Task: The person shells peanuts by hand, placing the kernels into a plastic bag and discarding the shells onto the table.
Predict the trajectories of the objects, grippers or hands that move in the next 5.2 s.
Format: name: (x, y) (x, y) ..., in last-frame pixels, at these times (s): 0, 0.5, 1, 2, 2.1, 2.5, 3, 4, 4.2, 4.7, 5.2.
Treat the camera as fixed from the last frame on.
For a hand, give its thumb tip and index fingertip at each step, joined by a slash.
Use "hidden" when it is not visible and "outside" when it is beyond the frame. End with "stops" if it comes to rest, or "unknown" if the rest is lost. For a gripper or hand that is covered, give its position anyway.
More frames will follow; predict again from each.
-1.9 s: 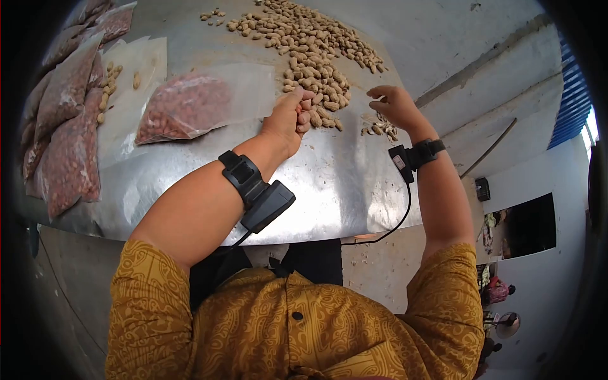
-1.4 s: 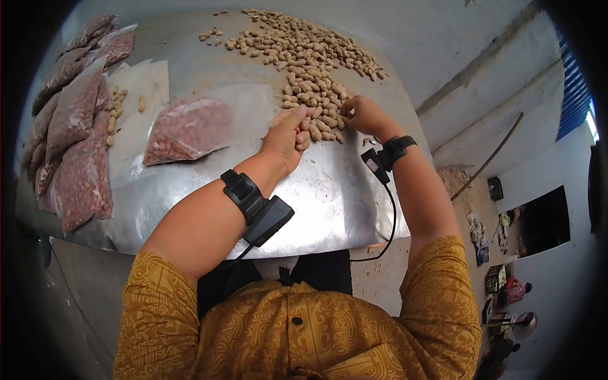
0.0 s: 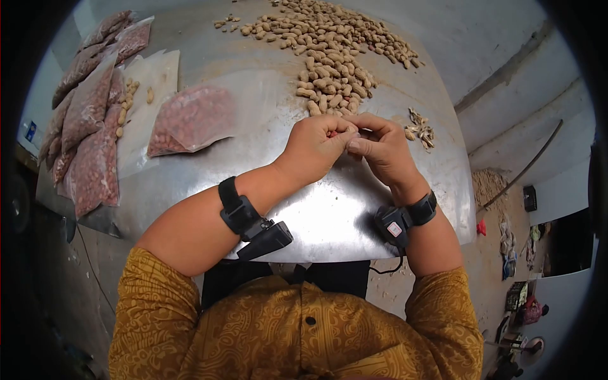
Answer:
pile of empty peanut shells: (419, 129) (419, 129) (419, 129) (419, 129) (419, 129) (419, 129) (419, 129) (404, 137) (409, 133) hidden hidden
peanut pod: (351, 134) (352, 133) (352, 129) (330, 123) (325, 121) (323, 113) (406, 112) hidden hidden hidden hidden
left hand: (352, 137)/(351, 135) (352, 136)/(353, 135) (353, 123)/(355, 133) (328, 113)/(324, 124) (325, 112)/(315, 126) (322, 109)/(328, 117) (306, 93)/(318, 101) (308, 93)/(314, 101) (310, 95)/(321, 101) (320, 105)/(329, 110) (321, 106)/(330, 110)
right hand: (351, 143)/(345, 121) (351, 146)/(345, 124) (346, 140)/(348, 117) (342, 132)/(339, 113) (336, 130)/(327, 114) (338, 116)/(321, 100) (406, 116)/(401, 107) (394, 134)/(398, 107) (406, 130)/(409, 111) (450, 157)/(448, 143) (461, 150)/(460, 141)

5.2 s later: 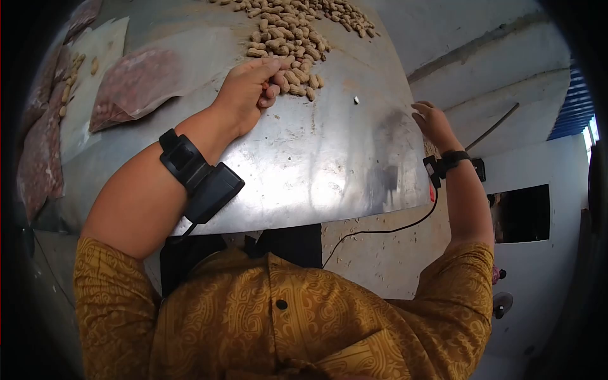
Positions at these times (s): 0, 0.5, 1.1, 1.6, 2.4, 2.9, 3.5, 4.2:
open clear plastic bag of kernels: (154, 82) (154, 82) (154, 82) (154, 82) (154, 82) (152, 81) (167, 73) (156, 76)
handful of red peanut kernels: (265, 88) hidden hidden hidden hidden hidden hidden (211, 62)
peanut pod: hidden hidden hidden (301, 76) (344, 60) (354, 61) (339, 61) (339, 67)
left hand: (276, 62)/(285, 67) (273, 59)/(283, 64) (250, 38)/(260, 56) (254, 44)/(264, 54) (329, 73)/(324, 89) (195, 55)/(187, 53) (217, 58)/(241, 32) (348, 78)/(338, 61)
right hand: (415, 115)/(414, 107) (402, 115)/(399, 114) (313, 80)/(312, 73) (307, 74)/(308, 72) (345, 61)/(343, 53) (354, 60)/(347, 56) (344, 62)/(330, 64) (345, 61)/(332, 62)

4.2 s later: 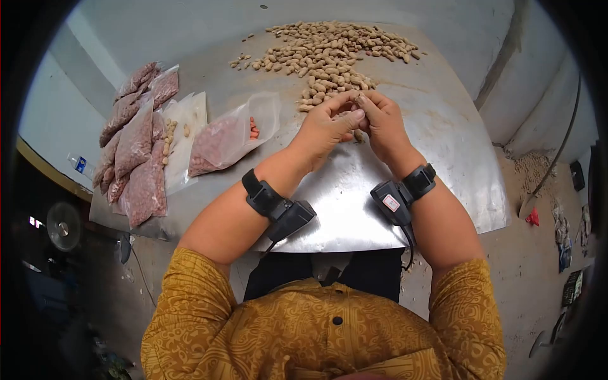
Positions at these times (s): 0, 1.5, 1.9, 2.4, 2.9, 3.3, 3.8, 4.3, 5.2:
peanut pod: (356, 104) (330, 111) (328, 118) (333, 111) hidden hidden hidden hidden hidden
peanut pod: hidden hidden hidden hidden (364, 121) (350, 111) (330, 117) (331, 114) (337, 109)
left hand: (360, 113)/(357, 99) (317, 106)/(327, 108) (320, 117)/(331, 117) (330, 117)/(341, 119) (312, 110)/(322, 106) (324, 113)/(332, 107) (328, 113)/(334, 111) (329, 113)/(333, 114) (327, 111)/(336, 106)
right hand: (360, 98)/(350, 102) (335, 118)/(336, 99) (334, 124)/(329, 108) (344, 118)/(339, 103) (366, 119)/(372, 114) (353, 111)/(350, 115) (333, 120)/(328, 122) (335, 117)/(328, 121) (347, 107)/(337, 110)

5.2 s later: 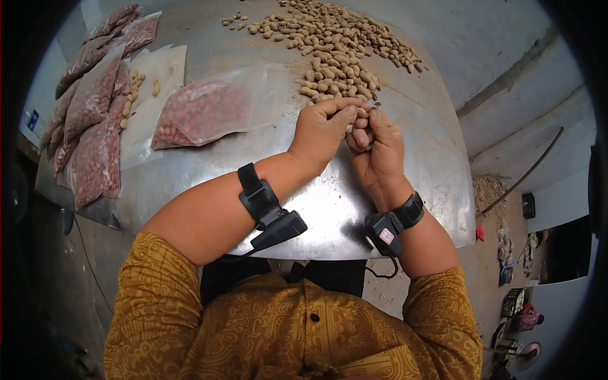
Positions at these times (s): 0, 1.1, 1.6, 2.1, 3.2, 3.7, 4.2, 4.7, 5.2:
handful of red peanut kernels: hidden hidden hidden hidden hidden hidden hidden (330, 128) (323, 113)
peanut pod: (365, 109) (378, 99) hidden hidden hidden hidden hidden hidden hidden
peanut pod: hidden hidden hidden hidden (356, 122) (359, 113) (361, 116) (375, 108) hidden
left hand: (356, 108)/(363, 105) (341, 105)/(353, 112) (321, 92)/(330, 87) (312, 85)/(328, 90) (361, 123)/(360, 126) (359, 108)/(361, 119) (347, 109)/(355, 117) (342, 108)/(353, 113) (317, 87)/(337, 100)
right hand: (376, 110)/(364, 109) (383, 105)/(377, 103) (501, 151)/(500, 149) (381, 118)/(378, 110) (357, 123)/(346, 112) (357, 123)/(354, 109) (355, 127)/(358, 109) (375, 116)/(376, 104) (382, 102)/(379, 101)

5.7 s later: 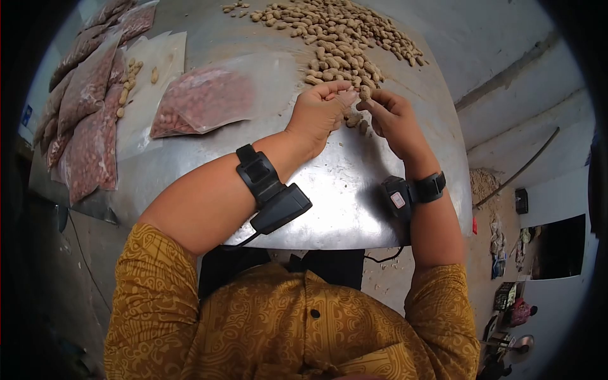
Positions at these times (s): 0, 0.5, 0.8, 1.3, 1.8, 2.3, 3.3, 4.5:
handful of red peanut kernels: (337, 103) (343, 104) (344, 104) (340, 111) (336, 119) hidden hidden (341, 109)
peanut pod: (365, 94) (364, 106) (363, 102) (368, 103) (358, 106) (371, 100) hidden hidden
peanut pod: hidden hidden hidden hidden hidden hidden (367, 122) (365, 105)
left hand: (351, 91)/(352, 92) (364, 106)/(362, 103) (364, 103)/(363, 103) (362, 95)/(367, 94) (346, 95)/(347, 106) (368, 95)/(369, 105) (348, 91)/(351, 91) (363, 112)/(365, 106)
right hand: (367, 103)/(362, 105) (363, 112)/(354, 111) (366, 110)/(353, 111) (378, 101)/(364, 105) (365, 113)/(362, 96) (384, 100)/(371, 93) (373, 120)/(373, 117) (370, 113)/(370, 110)

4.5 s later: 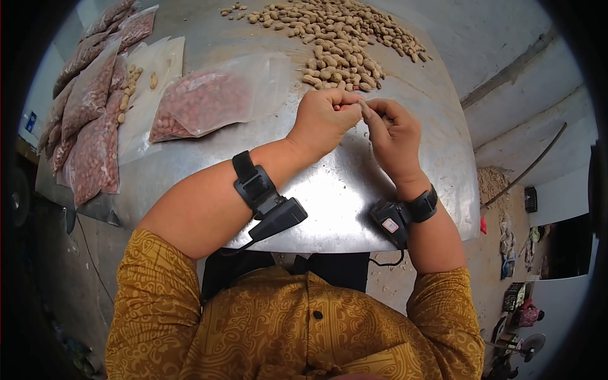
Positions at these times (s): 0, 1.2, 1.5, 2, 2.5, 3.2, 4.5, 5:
handful of red peanut kernels: (337, 107) (335, 120) (339, 123) hidden hidden hidden hidden hidden
peanut pod: (362, 103) (349, 106) (355, 103) (379, 111) hidden hidden hidden hidden
left hand: (359, 109)/(362, 104) (348, 98)/(349, 105) (350, 101)/(351, 109) (355, 105)/(370, 98) (329, 82)/(339, 72) (353, 96)/(357, 94) (361, 102)/(361, 102) (351, 96)/(359, 97)
right hand: (366, 110)/(367, 108) (357, 111)/(354, 103) (362, 110)/(359, 102) (386, 94)/(363, 94) (381, 106)/(377, 98) (378, 103)/(371, 95) (368, 107)/(359, 110) (371, 102)/(362, 98)

